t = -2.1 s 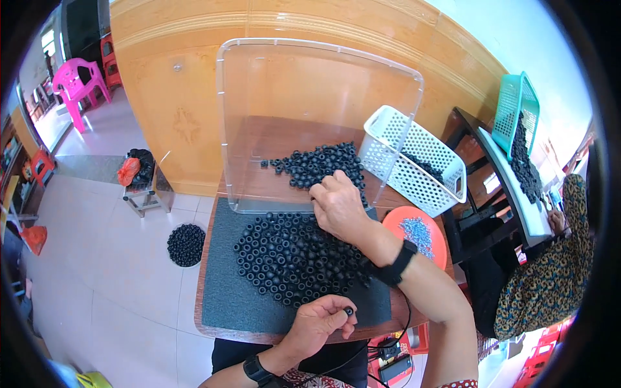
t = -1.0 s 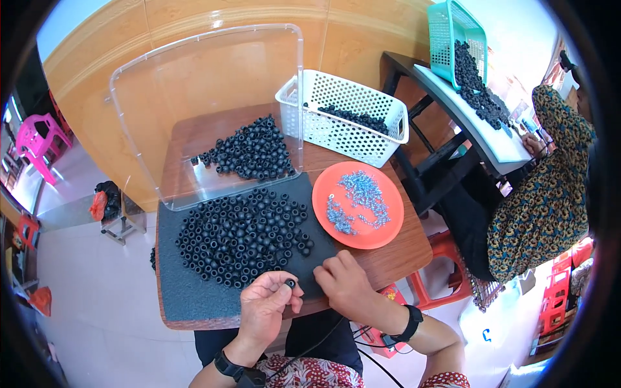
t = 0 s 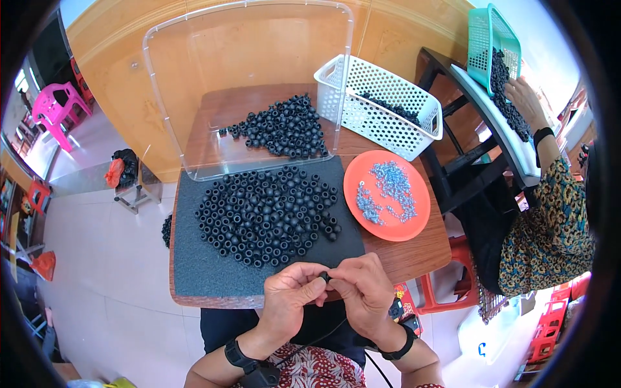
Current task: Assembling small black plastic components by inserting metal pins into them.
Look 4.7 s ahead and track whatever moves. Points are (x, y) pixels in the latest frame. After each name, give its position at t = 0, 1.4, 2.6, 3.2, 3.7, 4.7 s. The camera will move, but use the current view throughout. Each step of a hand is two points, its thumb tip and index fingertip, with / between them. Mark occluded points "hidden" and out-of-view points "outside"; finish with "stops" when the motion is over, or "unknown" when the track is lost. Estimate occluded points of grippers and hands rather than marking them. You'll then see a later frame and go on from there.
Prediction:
small black plastic cap: hidden hidden hidden hidden (312, 249) (321, 269)
left hand: (322, 280)/(326, 271) (323, 277)/(330, 277) (287, 161)/(283, 146) (280, 147)/(275, 147) (304, 243)/(317, 242) (320, 273)/(321, 260)
right hand: (335, 281)/(336, 272) (328, 283)/(333, 272) (410, 172)/(411, 167) (385, 225)/(384, 224) (397, 222)/(398, 218) (332, 274)/(335, 264)

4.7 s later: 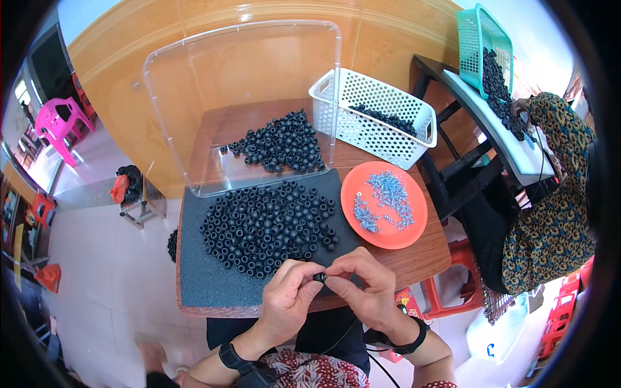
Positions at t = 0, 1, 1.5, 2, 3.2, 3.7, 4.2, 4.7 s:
small black plastic cap: (319, 277) (309, 279) (317, 287) (318, 288) (323, 286) (324, 287) (326, 289) hidden
left hand: (319, 282)/(319, 269) (310, 284)/(315, 276) (315, 288)/(322, 281) (315, 290)/(323, 284) (323, 289)/(326, 278) (326, 293)/(328, 281) (327, 293)/(330, 283) (331, 295)/(336, 290)
right hand: (331, 282)/(332, 272) (321, 286)/(315, 275) (283, 167)/(277, 164) (279, 171)/(275, 168) (336, 285)/(334, 275) (334, 291)/(335, 280) (336, 291)/(337, 280) (341, 298)/(340, 286)

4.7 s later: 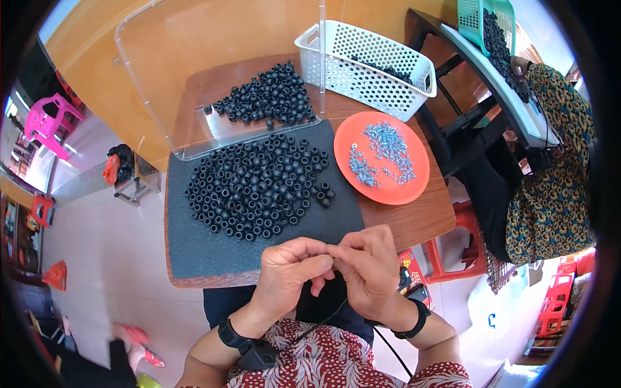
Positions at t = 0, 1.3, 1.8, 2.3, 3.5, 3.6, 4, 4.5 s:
small black plastic cap: hidden hidden hidden hidden (285, 170) (294, 188) (312, 213) (311, 220)
left hand: (327, 257)/(332, 251) (323, 252)/(334, 256) (263, 349)/(247, 337) (248, 211)/(233, 196) (266, 209)/(266, 198) (270, 203)/(275, 196) (307, 210)/(308, 205) (313, 225)/(313, 213)
right hand: (338, 260)/(336, 246) (332, 262)/(336, 241) (417, 69)/(422, 64) (385, 154)/(382, 148) (289, 166)/(287, 159) (298, 182)/(293, 176) (315, 208)/(315, 206) (323, 221)/(321, 213)

